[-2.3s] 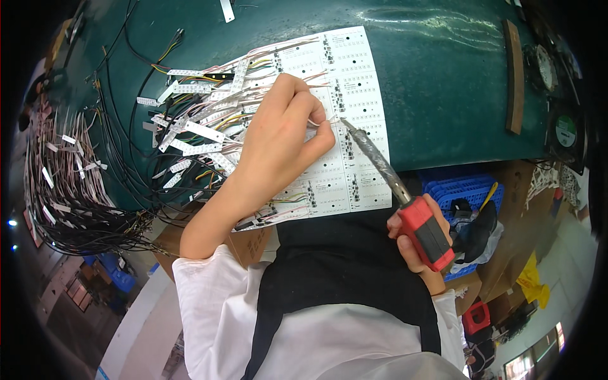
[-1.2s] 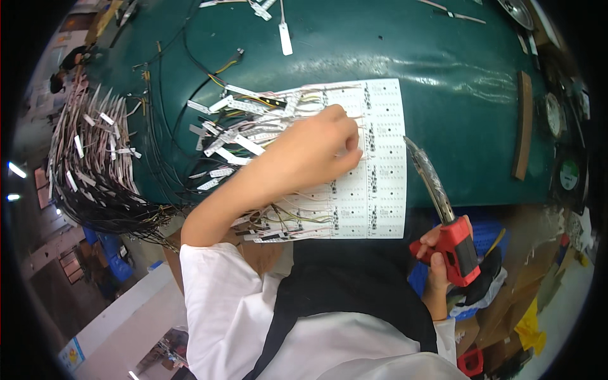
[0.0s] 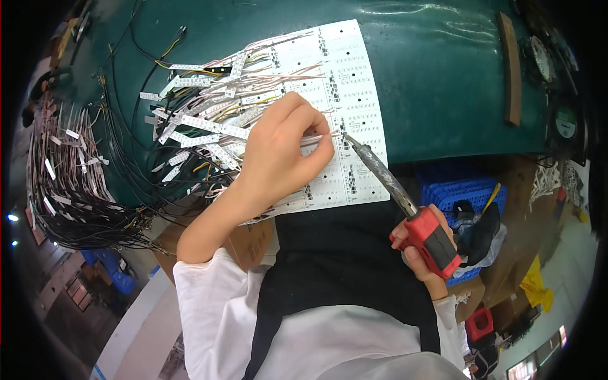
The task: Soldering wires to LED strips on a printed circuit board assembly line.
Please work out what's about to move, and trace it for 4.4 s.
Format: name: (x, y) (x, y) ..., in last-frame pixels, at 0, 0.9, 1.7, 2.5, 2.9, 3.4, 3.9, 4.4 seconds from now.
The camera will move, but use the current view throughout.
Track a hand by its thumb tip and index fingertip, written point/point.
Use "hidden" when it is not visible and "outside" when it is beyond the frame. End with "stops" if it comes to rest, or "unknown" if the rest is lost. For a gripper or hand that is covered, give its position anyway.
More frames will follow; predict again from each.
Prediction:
red soldering gun: (421, 223) (417, 211) (447, 204) (447, 210) (433, 229) (417, 235) stops
white LED strip with wires: hidden hidden hidden hidden (235, 120) (243, 132) stops
left hand: (321, 138)/(317, 133) (321, 129)/(316, 125) (320, 129)/(312, 127) outside (315, 144)/(310, 138) (322, 162)/(319, 158) stops
right hand: (405, 247)/(419, 203) (400, 234)/(414, 193) (426, 232)/(452, 175) (426, 234)/(455, 189) (418, 255)/(430, 207) (401, 257)/(419, 216) (400, 257)/(417, 218) (397, 260)/(415, 223)

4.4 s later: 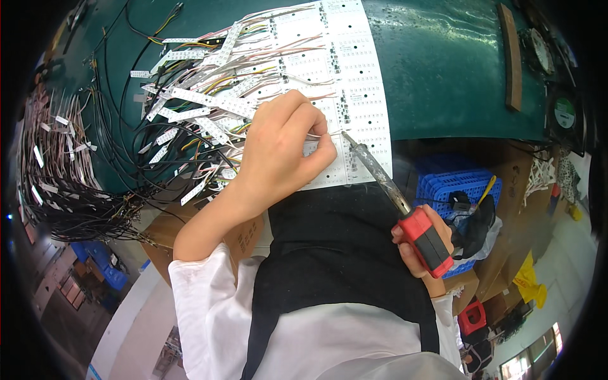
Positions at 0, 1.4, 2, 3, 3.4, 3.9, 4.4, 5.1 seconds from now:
red soldering gun: (414, 222) (457, 196) (430, 237) (414, 232) (412, 229) (446, 215) (448, 208) (444, 233)
white LED strip with wires: (234, 107) (235, 132) hidden hidden hidden hidden hidden hidden
white LED strip with wires: hidden outside (312, 155) (314, 148) (314, 149) hidden hidden hidden
white LED strip with wires: hidden hidden hidden hidden hidden hidden outside (236, 142)
right hand: (397, 246)/(415, 207) (437, 224)/(463, 171) (414, 262)/(428, 214) (394, 251)/(417, 213) (391, 251)/(410, 214) (427, 244)/(455, 191) (429, 233)/(458, 186) (426, 259)/(449, 208)

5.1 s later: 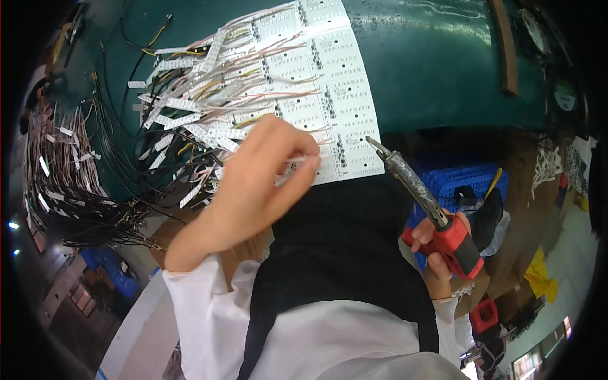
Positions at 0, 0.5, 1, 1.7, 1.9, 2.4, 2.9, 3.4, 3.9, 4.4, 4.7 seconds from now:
red soldering gun: (447, 230) (421, 244) (419, 243) (417, 248) (416, 248) (488, 193) (521, 92) (522, 93) (525, 94) (525, 91) (523, 89)
white LED strip with wires: (228, 144) (240, 158) (241, 158) (241, 158) (242, 157) (248, 156) (242, 180) stops
left hand: (309, 162)/(307, 152) (324, 176)/(319, 173) (328, 174)/(322, 173) (326, 175)/(322, 174) (327, 175)/(323, 173) (331, 173)/(329, 172) (196, 10)/outside outside outside stops
right hand: (429, 258)/(451, 203) (406, 265)/(422, 223) (403, 269)/(418, 227) (401, 270)/(416, 234) (401, 268)/(424, 227) (478, 225)/(490, 160) (522, 118)/(513, 108) (521, 121)/(513, 90) (527, 124)/(517, 76) (528, 125)/(520, 86) (527, 124)/(519, 78)

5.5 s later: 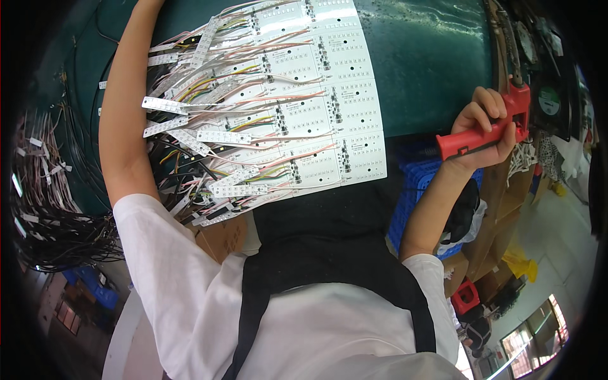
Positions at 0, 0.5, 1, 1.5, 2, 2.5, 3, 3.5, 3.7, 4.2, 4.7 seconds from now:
red soldering gun: (515, 100) (517, 104) (517, 103) (516, 99) (512, 98) (511, 100) (498, 102) (496, 95) (496, 94) (500, 97) (506, 94)
black cable with colored leads: hidden hidden hidden hidden hidden hidden hidden hidden hidden (90, 18) outside
right hand: (515, 133)/(510, 93) (515, 135)/(509, 102) (516, 132)/(509, 100) (513, 129)/(506, 100) (510, 130)/(503, 98) (509, 134)/(498, 105) (500, 135)/(489, 90) (498, 126)/(487, 85) (498, 124)/(486, 86) (499, 125)/(487, 96) (505, 129)/(494, 82)

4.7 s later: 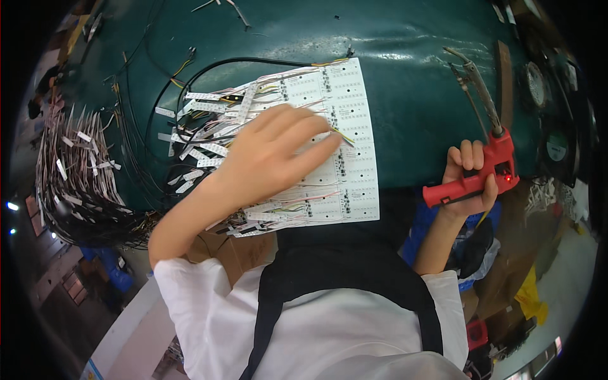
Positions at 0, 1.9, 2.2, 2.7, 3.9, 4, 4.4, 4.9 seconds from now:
red soldering gun: (500, 147) (409, 167) (403, 165) (414, 166) (408, 165) (407, 165) (404, 164) (449, 159)
black cable with colored leads: (204, 68) (200, 46) (198, 47) (197, 47) (195, 46) (195, 46) (195, 48) (191, 49)
left hand: (306, 146)/(325, 132) (310, 83)/(303, 81) (310, 82)/(303, 82) (311, 83)/(304, 81) (312, 88)/(304, 86) stops
right hand: (494, 181)/(490, 135) (392, 191)/(405, 149) (388, 189)/(401, 148) (397, 192)/(413, 145) (395, 190)/(408, 146) (393, 191)/(406, 147) (389, 190)/(401, 147) (435, 190)/(445, 139)

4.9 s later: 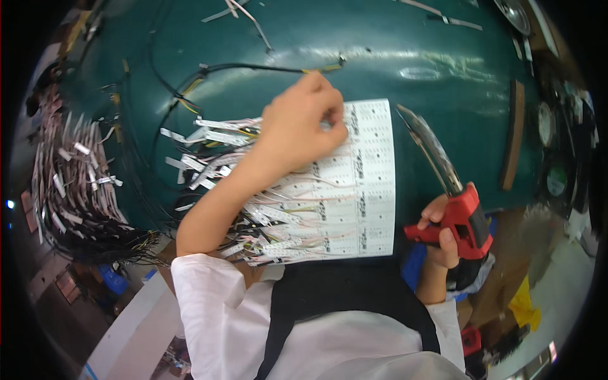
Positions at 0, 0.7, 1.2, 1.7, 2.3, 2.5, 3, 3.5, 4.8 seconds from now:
red soldering gun: (461, 203) (465, 193) (461, 193) (458, 192) (459, 189) (455, 191) (463, 194) (476, 194) (503, 191)
left hand: (339, 124)/(331, 122) (265, 11)/(266, 4) outside outside unknown
right hand: (447, 233)/(458, 182) (452, 222)/(450, 192) (450, 222)/(442, 196) (444, 221)/(449, 183) (445, 220)/(454, 174) (441, 221)/(456, 173) (450, 223)/(459, 177) (462, 223)/(459, 190) (491, 218)/(498, 175)

